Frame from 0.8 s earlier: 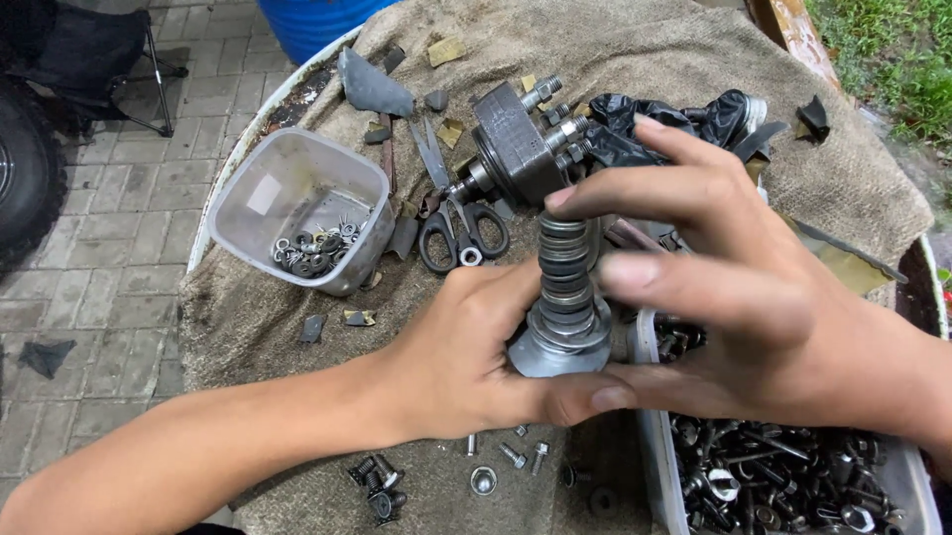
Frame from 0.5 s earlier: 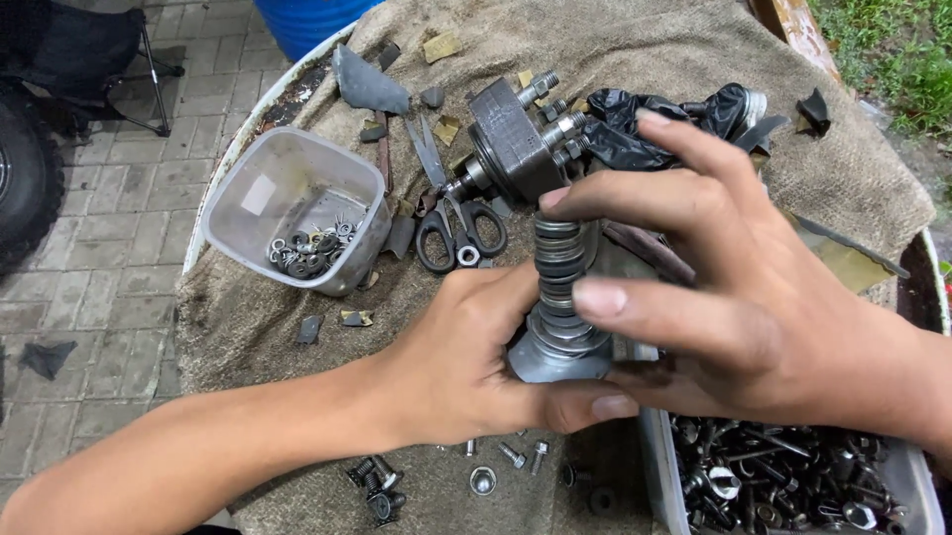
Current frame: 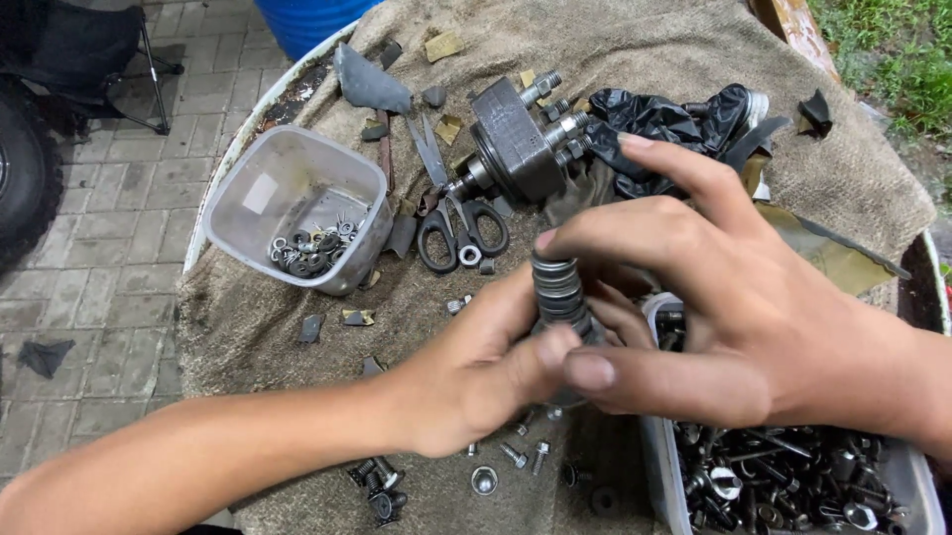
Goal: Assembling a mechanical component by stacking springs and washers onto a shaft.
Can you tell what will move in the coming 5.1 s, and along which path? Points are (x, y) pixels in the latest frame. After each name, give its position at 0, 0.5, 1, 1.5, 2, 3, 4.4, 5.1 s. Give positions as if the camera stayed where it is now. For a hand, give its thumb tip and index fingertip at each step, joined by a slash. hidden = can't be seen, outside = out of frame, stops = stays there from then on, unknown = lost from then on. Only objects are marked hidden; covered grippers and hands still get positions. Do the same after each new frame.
stack of metal washers with wide base: (561, 312) (543, 316) (567, 309) (564, 313) (585, 315) (574, 332) (547, 308) (544, 317)
left hand: (568, 337)/(625, 326) (558, 316)/(580, 234) (593, 298)/(599, 247) (577, 287)/(580, 245) (603, 359)/(600, 245) (608, 454)/(631, 321) (602, 394)/(591, 331) (572, 394)/(565, 307)
right hand: (586, 374)/(559, 237) (553, 376)/(525, 323) (591, 351)/(593, 228) (586, 366)/(595, 240) (609, 351)/(626, 230) (618, 411)/(598, 260) (599, 365)/(544, 326) (602, 337)/(531, 316)

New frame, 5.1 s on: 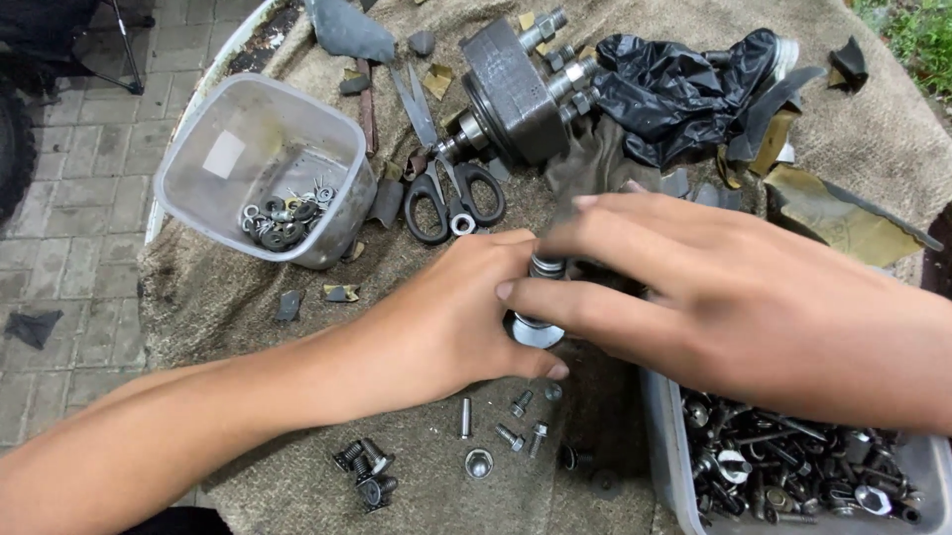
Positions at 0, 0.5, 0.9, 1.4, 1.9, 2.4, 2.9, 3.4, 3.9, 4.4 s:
stack of metal washers with wide base: (541, 297) (534, 323) (531, 310) (528, 312) (533, 310) (538, 308) (537, 311) (543, 317) stops
left hand: (570, 380)/(564, 285) (568, 378)/(547, 321) (553, 337)/(559, 303) (552, 341)/(553, 301) (548, 325)/(556, 283) (559, 334)/(568, 285) (567, 324)/(552, 289) (551, 353)/(548, 306) (563, 339)/(564, 313) (574, 386)/(565, 320)
right hand: (607, 322)/(526, 299) (583, 387)/(566, 344) (580, 359)/(564, 332) (575, 344)/(551, 326) (586, 342)/(550, 319) (598, 350)/(562, 324) (588, 337)/(564, 307) (588, 387)/(567, 343) (577, 368)/(571, 340) (598, 317)/(575, 321)

